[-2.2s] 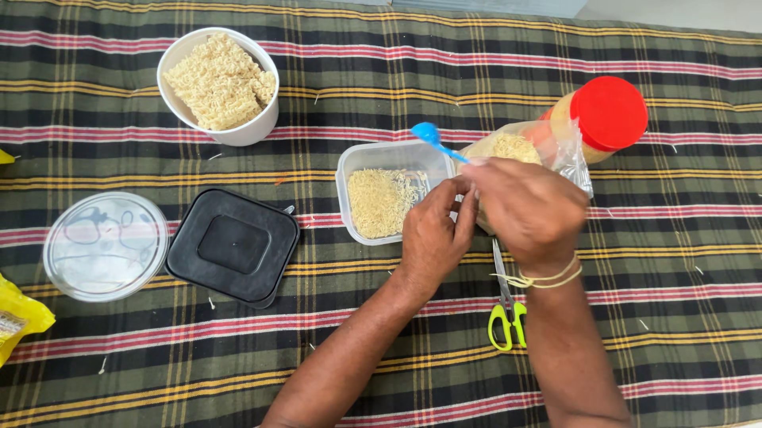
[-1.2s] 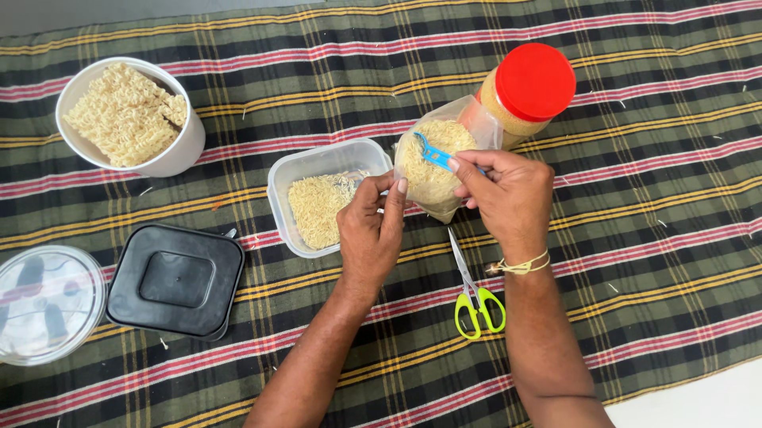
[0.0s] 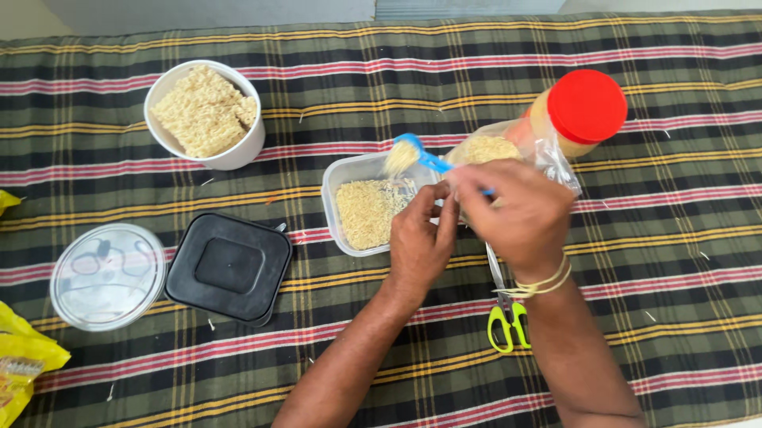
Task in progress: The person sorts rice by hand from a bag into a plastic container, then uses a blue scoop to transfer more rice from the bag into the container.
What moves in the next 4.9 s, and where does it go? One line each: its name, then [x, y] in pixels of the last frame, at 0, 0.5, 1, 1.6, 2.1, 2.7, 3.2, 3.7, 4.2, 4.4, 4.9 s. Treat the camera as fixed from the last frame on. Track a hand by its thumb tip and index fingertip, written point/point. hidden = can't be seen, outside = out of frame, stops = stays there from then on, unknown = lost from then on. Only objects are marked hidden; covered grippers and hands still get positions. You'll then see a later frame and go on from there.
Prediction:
blue plastic scoop: [429, 158] [497, 151] [488, 172] [492, 165] [517, 159] [397, 176] [525, 163] [476, 176] [491, 166] [506, 162] [485, 160]
clear plastic bag of rice: [498, 152] [487, 176] [487, 177] [489, 175] [489, 177] [496, 164] [488, 177] [488, 172] [490, 175] [488, 176] [494, 173]
right hand: [463, 175]/[465, 167] [525, 166]/[535, 161] [507, 180]/[513, 170] [522, 168]/[523, 165] [557, 165]/[556, 162] [433, 202]/[425, 191] [553, 171]/[564, 169] [497, 185]/[500, 178] [521, 172]/[521, 169] [542, 168]/[541, 166] [520, 174]/[525, 168]

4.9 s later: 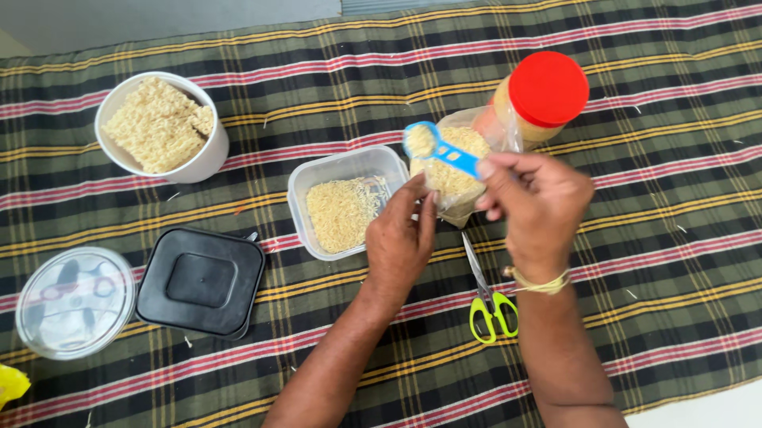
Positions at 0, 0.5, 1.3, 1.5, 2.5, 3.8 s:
blue plastic scoop: [449, 153] [435, 158] [444, 174] [457, 165] [383, 186] [466, 157]
right hand: [485, 165]/[490, 158] [469, 176]/[483, 170] [466, 177]/[468, 173] [484, 166]/[485, 163] [427, 208]/[422, 198] [497, 157]/[498, 155]

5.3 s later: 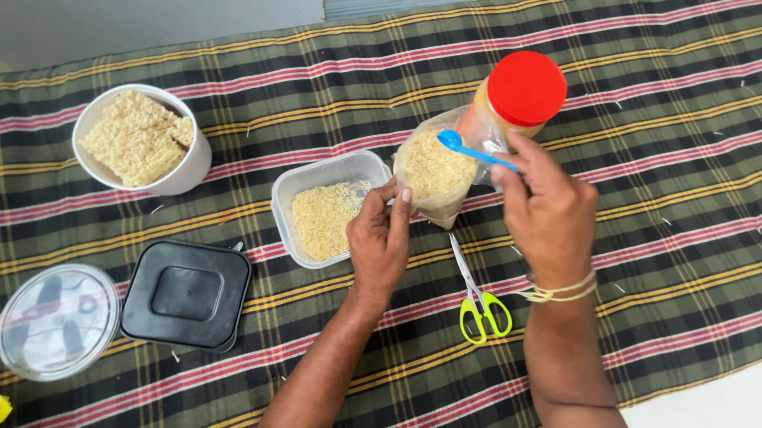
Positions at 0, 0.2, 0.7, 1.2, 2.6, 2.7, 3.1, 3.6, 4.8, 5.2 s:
blue plastic scoop: [472, 151] [468, 155] [443, 163] [469, 149] [433, 164] [435, 164] [455, 155] [453, 148] [438, 157] [453, 154]
right hand: [498, 163]/[506, 142] [489, 165]/[494, 151] [478, 158]/[476, 149] [522, 145]/[516, 137] [461, 166]/[460, 154] [464, 163]/[463, 153] [499, 150]/[496, 142] [506, 150]/[504, 140] [461, 167]/[463, 154] [494, 150]/[495, 142]

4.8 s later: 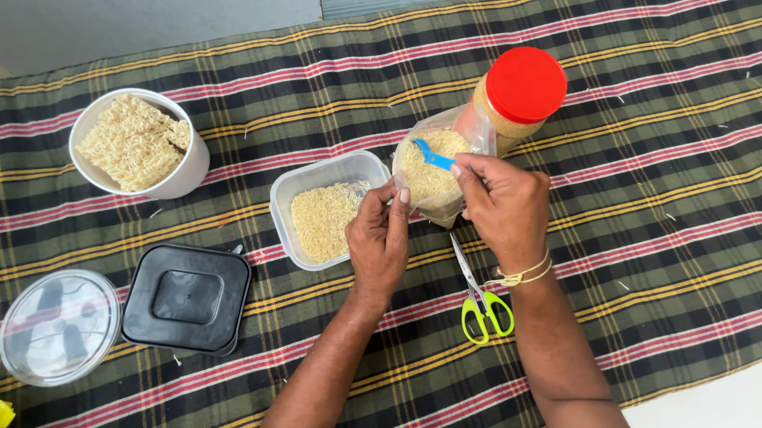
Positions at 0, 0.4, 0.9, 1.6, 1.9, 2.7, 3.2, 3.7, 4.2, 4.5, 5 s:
blue plastic scoop: [436, 158] [451, 154] [461, 145] [459, 138] [457, 153] [449, 170] [474, 149] [358, 188] [466, 150] [433, 165] [450, 162]
left hand: [405, 196]/[406, 187] [404, 196]/[405, 187] [413, 200]/[410, 192] [410, 196]/[408, 189] [402, 195]/[405, 188] [408, 197]/[410, 196] [419, 201]/[411, 189] [429, 212]/[414, 181] [398, 195]/[402, 192] stops
right hand: [460, 167]/[461, 154] [492, 150]/[493, 142] [518, 144]/[518, 136] [515, 150]/[522, 139] [483, 165]/[486, 157] [484, 164]/[477, 156] [524, 150]/[517, 140] [418, 213]/[397, 202] [490, 161]/[494, 146] [455, 173]/[455, 163] [488, 160]/[484, 151]

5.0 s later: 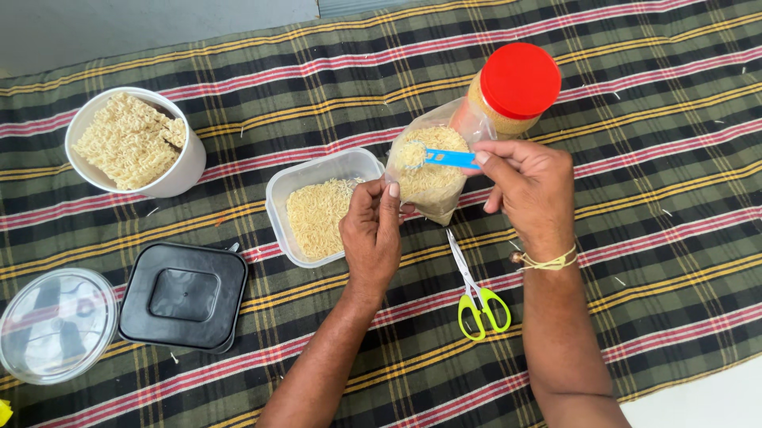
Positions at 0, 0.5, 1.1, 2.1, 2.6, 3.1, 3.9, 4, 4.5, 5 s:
blue plastic scoop: [443, 157] [458, 146] [353, 180] [435, 164] [453, 153] [353, 181] [418, 163] [418, 171] [446, 160] [445, 148]
left hand: [394, 190]/[397, 185] [415, 201]/[403, 195] [418, 210]/[407, 194] [394, 193]/[394, 191] [403, 198]/[396, 191] [425, 218]/[410, 194] [395, 194]/[393, 187] [395, 194]/[393, 189] [401, 197]/[397, 197] [417, 202]/[405, 189]
right hand: [481, 154]/[476, 145] [506, 145]/[498, 138] [414, 197]/[398, 188] [466, 161]/[462, 150] [502, 150]/[497, 141] [409, 195]/[397, 185] [443, 173]/[440, 160] [443, 177]/[440, 164] [484, 157]/[480, 148] [495, 155]/[491, 143]

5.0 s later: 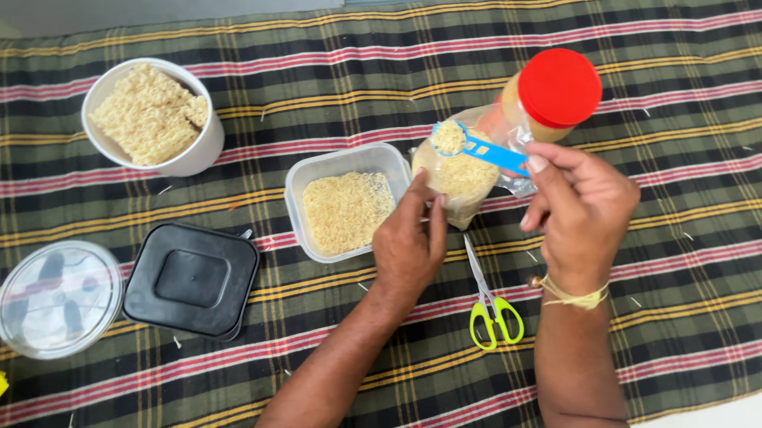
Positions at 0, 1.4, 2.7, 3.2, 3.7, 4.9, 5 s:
blue plastic scoop: [480, 149] [462, 165] [473, 166] [449, 176] [478, 160] [473, 165] [454, 170]
left hand: [441, 201]/[430, 186] [424, 192]/[421, 185] [422, 193]/[419, 183] stops
right hand: [532, 161]/[528, 148] [496, 164]/[494, 154] [517, 180]/[522, 165] [476, 180]/[473, 169] [522, 162]/[520, 152] [502, 175]/[500, 164] [480, 178]/[478, 169]

